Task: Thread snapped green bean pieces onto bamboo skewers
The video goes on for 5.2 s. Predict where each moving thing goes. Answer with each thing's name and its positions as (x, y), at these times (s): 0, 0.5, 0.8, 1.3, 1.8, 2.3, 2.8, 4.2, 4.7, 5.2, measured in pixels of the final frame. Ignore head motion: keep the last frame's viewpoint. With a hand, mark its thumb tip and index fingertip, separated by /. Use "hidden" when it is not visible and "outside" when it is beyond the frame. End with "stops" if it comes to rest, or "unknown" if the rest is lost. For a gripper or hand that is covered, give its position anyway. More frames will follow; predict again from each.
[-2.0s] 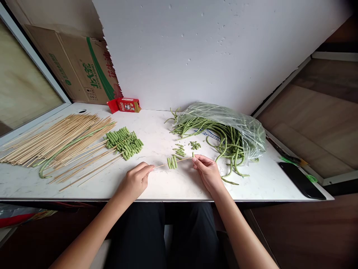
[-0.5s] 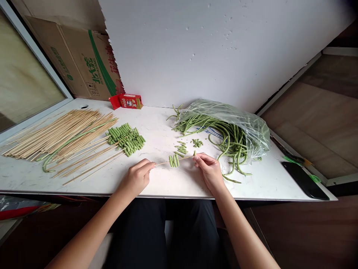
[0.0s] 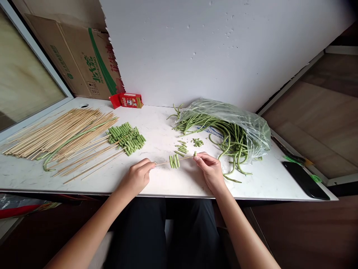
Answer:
bamboo skewer with green bean pieces: (173, 161) (173, 161) (173, 161) (173, 162) (173, 162) (172, 163) (175, 165) (167, 151) (172, 156) (174, 160)
snapped green bean piece: (195, 155) (194, 154) (194, 155) (194, 156) (193, 156) (193, 157) (183, 162) (174, 148) (179, 153) (182, 158)
snapped green bean piece: hidden hidden hidden hidden hidden hidden hidden (180, 149) (195, 155) (197, 153)
left hand: (145, 168)/(157, 167) (144, 168)/(157, 166) (142, 169)/(156, 167) (144, 168)/(156, 169) (144, 167)/(157, 165) (143, 169)/(156, 168) (145, 167)/(158, 166) (142, 161)/(152, 159) (145, 163)/(155, 161) (146, 166)/(158, 163)
right hand: (195, 157)/(195, 156) (194, 157)/(193, 157) (193, 158)/(193, 156) (193, 159)/(192, 158) (193, 157)/(192, 161) (192, 158)/(192, 161) (182, 163)/(183, 165) (180, 154)/(179, 154) (197, 156)/(195, 152) (198, 158)/(198, 153)

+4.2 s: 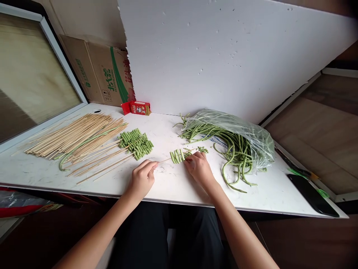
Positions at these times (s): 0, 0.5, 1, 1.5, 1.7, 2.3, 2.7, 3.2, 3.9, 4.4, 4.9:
bamboo skewer with green bean pieces: (175, 158) (179, 162) (181, 166) (181, 166) (181, 166) (180, 167) (181, 166) (180, 168) (183, 171) (177, 158) (178, 159)
snapped green bean piece: (181, 155) (187, 160) (188, 165) (187, 166) (187, 166) (187, 167) (188, 166) (187, 167) (189, 170) (183, 155) (184, 157)
snapped green bean piece: (186, 156) (201, 162) (203, 161) (203, 161) (203, 161) (201, 162) (201, 164) (201, 164) (191, 169) (185, 154) (186, 155)
left hand: (151, 166)/(160, 165) (154, 168)/(164, 166) (154, 171)/(166, 168) (153, 172)/(165, 168) (152, 171)/(165, 169) (151, 171)/(163, 170) (151, 172)/(164, 169) (151, 172)/(163, 170) (155, 173)/(167, 171) (152, 168)/(161, 165) (153, 168)/(161, 165)
right hand: (185, 161)/(185, 161) (203, 163)/(201, 160) (204, 165)/(203, 161) (203, 166)/(203, 162) (203, 166)/(202, 162) (201, 167)/(202, 163) (204, 164)/(201, 164) (202, 165)/(200, 166) (192, 169)/(191, 172) (193, 156)/(193, 154) (191, 158)/(188, 153)

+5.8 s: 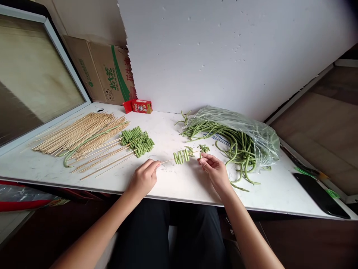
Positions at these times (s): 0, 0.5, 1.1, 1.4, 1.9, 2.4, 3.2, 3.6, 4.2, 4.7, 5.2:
bamboo skewer with green bean pieces: (180, 158) (183, 163) (182, 163) (182, 164) (182, 164) (182, 165) (184, 168) (185, 168) (177, 155) (175, 152) (178, 157)
snapped green bean piece: (185, 155) (189, 162) (188, 162) (188, 162) (188, 163) (187, 164) (190, 167) (190, 168) (183, 152) (180, 150) (183, 155)
snapped green bean piece: (187, 155) (191, 162) (190, 162) (190, 162) (190, 163) (190, 164) (192, 167) (193, 167) (185, 152) (182, 149) (186, 155)
snapped green bean piece: (200, 155) (204, 159) (203, 159) (203, 159) (203, 160) (202, 161) (195, 165) (195, 166) (186, 151) (184, 149) (187, 154)
snapped green bean piece: hidden hidden hidden hidden hidden hidden hidden hidden hidden (191, 153) (202, 155)
left hand: (153, 166)/(162, 164) (155, 169)/(165, 167) (154, 168)/(165, 167) (153, 169)/(164, 167) (151, 169)/(164, 168) (151, 170)/(164, 168) (154, 171)/(167, 169) (154, 170)/(167, 168) (151, 166)/(160, 163) (151, 164)/(159, 162) (153, 166)/(161, 163)
right hand: (200, 159)/(200, 155) (205, 163)/(203, 158) (204, 162)/(201, 159) (206, 161)/(202, 160) (205, 162)/(203, 161) (202, 164)/(202, 161) (195, 169)/(195, 168) (196, 168)/(195, 165) (195, 155)/(195, 151) (194, 157)/(191, 156) (203, 159)/(200, 158)

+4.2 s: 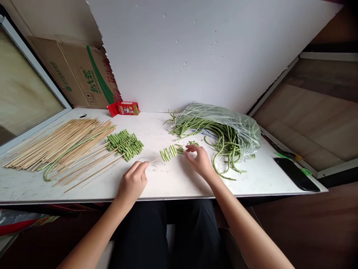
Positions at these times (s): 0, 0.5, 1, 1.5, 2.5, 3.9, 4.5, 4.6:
bamboo skewer with green bean pieces: (166, 155) (164, 152) (168, 156) (170, 160) stops
snapped green bean piece: (172, 151) (168, 149) (173, 154) (176, 158) (176, 159) stops
snapped green bean piece: (173, 150) (171, 148) (175, 153) (178, 157) (178, 158) stops
snapped green bean piece: (175, 149) (172, 147) (176, 153) (180, 156) (180, 157) stops
snapped green bean piece: hidden (181, 151) (190, 152) (190, 153) stops
right hand: (185, 152)/(184, 148) (184, 154)/(181, 153) (191, 155)/(189, 155) (192, 156)/(189, 155) (191, 157)/(189, 155) (191, 158)/(190, 158) stops

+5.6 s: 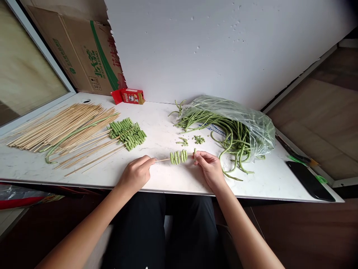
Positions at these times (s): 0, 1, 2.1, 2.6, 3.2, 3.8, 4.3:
bamboo skewer with green bean pieces: (176, 158) (173, 151) (172, 149) (176, 154) stops
snapped green bean piece: (182, 157) (180, 149) (178, 146) (182, 153) stops
snapped green bean piece: (184, 156) (182, 149) (180, 146) (185, 153) stops
snapped green bean piece: (186, 155) (184, 148) (182, 145) (187, 151) (189, 154) stops
snapped green bean piece: (195, 152) (187, 148) (185, 145) (189, 152) (191, 155) stops
snapped green bean piece: hidden hidden (191, 145) (198, 150) stops
right hand: (195, 154)/(193, 156) (200, 148)/(193, 150) (191, 147)/(191, 146) (200, 153)/(198, 151) stops

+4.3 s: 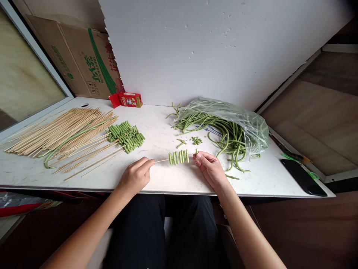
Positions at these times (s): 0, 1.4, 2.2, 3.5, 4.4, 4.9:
snapped green bean piece: (196, 152) (195, 155) (195, 155) (193, 155) (191, 158) (186, 148)
left hand: (145, 165)/(156, 163) (146, 167)/(156, 168) (144, 170)/(156, 170) (147, 166)/(159, 163) (146, 166)/(159, 161) (143, 165)/(157, 159)
right hand: (198, 155)/(196, 154) (195, 158)/(194, 156) (195, 159)/(195, 157) (193, 156)/(192, 159) (190, 159)/(190, 158) (201, 160)/(197, 159)

